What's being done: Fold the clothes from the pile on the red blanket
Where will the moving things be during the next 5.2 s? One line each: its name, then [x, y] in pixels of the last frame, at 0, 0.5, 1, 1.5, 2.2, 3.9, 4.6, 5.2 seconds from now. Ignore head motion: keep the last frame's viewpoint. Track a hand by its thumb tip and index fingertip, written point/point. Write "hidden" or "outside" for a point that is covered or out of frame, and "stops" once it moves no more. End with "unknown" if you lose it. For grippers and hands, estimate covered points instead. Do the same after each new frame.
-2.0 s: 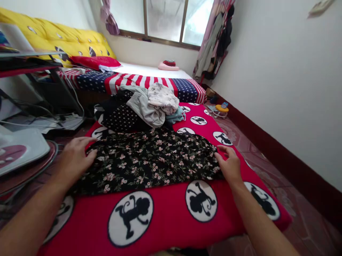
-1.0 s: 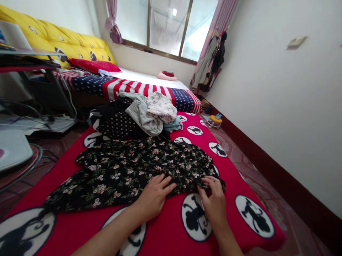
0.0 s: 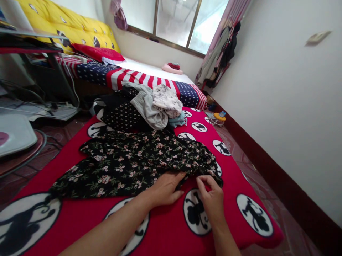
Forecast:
black floral dress: [143, 161] [143, 161] [143, 161] [146, 161] [146, 161] [152, 168] [148, 176] [168, 171]
left hand: [181, 193]/[188, 171] [182, 200]/[192, 172] [184, 201]/[189, 172] [184, 201]/[189, 176] [180, 191]/[189, 170] unknown
right hand: [197, 179]/[196, 179] [206, 173]/[204, 172] [213, 184]/[212, 182] [232, 210]/[221, 206] [227, 144]/[225, 137] [223, 176]/[223, 180] [195, 176]/[194, 176] [164, 210]/[161, 203]

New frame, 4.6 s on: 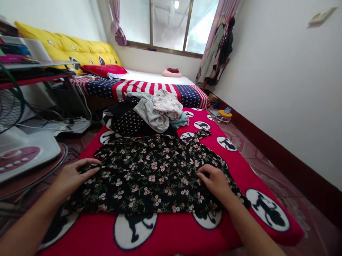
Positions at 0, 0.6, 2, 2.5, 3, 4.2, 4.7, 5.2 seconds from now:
black floral dress: [154, 174] [172, 169] [172, 166] [171, 166] [159, 171] [156, 162] [155, 165] [155, 166]
left hand: [101, 168]/[99, 163] [92, 194]/[85, 168] [113, 161]/[98, 169] [98, 159]/[96, 152] [145, 173]/[146, 166] [163, 172]/[165, 171] [167, 180]/[175, 176] [168, 176]/[173, 165]
right hand: [199, 172]/[199, 172] [171, 205]/[167, 199] [170, 202]/[167, 203] [170, 201]/[167, 203] [184, 193]/[181, 191] [193, 137]/[195, 138] [214, 120]/[212, 122] [215, 117]/[219, 109]

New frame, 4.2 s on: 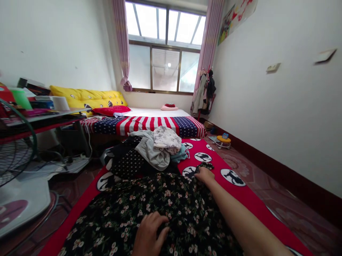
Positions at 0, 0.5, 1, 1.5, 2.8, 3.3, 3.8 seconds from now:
black floral dress: [158, 210] [156, 213] [157, 219] [159, 224] [158, 234] [159, 226] [160, 224]
left hand: [166, 227]/[169, 224] [171, 240]/[181, 233] [172, 233]/[177, 215] [169, 229]/[173, 218] outside unknown
right hand: [196, 173]/[198, 174] [214, 153]/[212, 155] [213, 154]/[215, 146] [229, 248]/[221, 250] outside/[198, 251] [217, 237]/[212, 237] [210, 232]/[208, 225]

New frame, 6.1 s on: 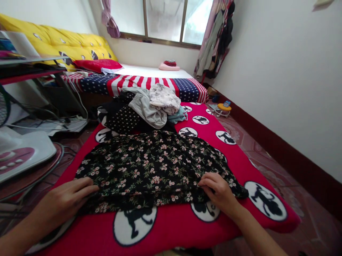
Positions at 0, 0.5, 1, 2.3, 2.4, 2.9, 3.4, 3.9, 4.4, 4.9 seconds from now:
black floral dress: [158, 167] [158, 167] [157, 167] [160, 165] [161, 164] [161, 167] [148, 166] [146, 165] [157, 168] [157, 168]
left hand: [88, 196]/[97, 192] [143, 180]/[145, 181] [165, 182]/[171, 169] [82, 188]/[76, 193] [70, 189]/[66, 194] [111, 179]/[119, 174] [163, 185]/[170, 173] [164, 190]/[171, 175] [116, 192]/[119, 172] [80, 214]/[108, 190]
right hand: [204, 184]/[199, 186] [196, 170]/[195, 170] [204, 167]/[206, 174] [171, 181]/[169, 177] [171, 181]/[169, 177] [171, 180]/[168, 177] [176, 180]/[171, 175] [214, 179]/[210, 177] [213, 179]/[211, 177] [210, 194]/[197, 183]

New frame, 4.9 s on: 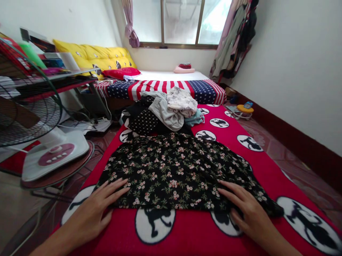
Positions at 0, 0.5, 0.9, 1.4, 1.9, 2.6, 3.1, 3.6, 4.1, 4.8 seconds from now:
black floral dress: [175, 171] [175, 179] [174, 183] [171, 174] [172, 176] [172, 177] [173, 180] [170, 183] [170, 182] [165, 187]
left hand: [108, 206]/[130, 187] [101, 212]/[127, 199] [166, 173]/[171, 165] [179, 158]/[182, 152] [180, 158]/[182, 152] [172, 150]/[177, 148] [167, 151]/[173, 146] [164, 164]/[170, 162] [136, 144]/[140, 140] [125, 146]/[129, 143]
right hand: [232, 205]/[218, 191] [239, 208]/[225, 205] [205, 163]/[201, 162] [197, 146]/[200, 139] [212, 142]/[213, 140] [196, 148]/[194, 143] [201, 147]/[197, 146] [179, 170]/[169, 169] [165, 180]/[161, 182] [249, 129]/[249, 127]

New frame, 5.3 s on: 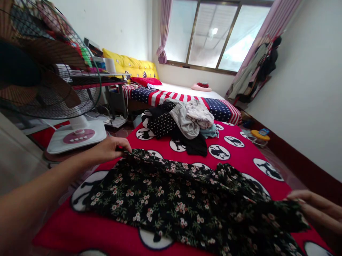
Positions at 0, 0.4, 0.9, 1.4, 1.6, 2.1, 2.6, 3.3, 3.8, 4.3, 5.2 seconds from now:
black floral dress: [176, 203] [179, 201] [175, 199] [175, 199] [175, 199] [170, 198] [175, 199] [173, 199] [177, 201] [172, 200] [182, 203]
left hand: [124, 154]/[130, 155] [122, 155]/[126, 158] [145, 157]/[137, 160] [152, 157]/[152, 154] [179, 184]/[186, 175] outside [187, 169]/[183, 166] [172, 176]/[172, 164] [144, 174]/[144, 161] unknown

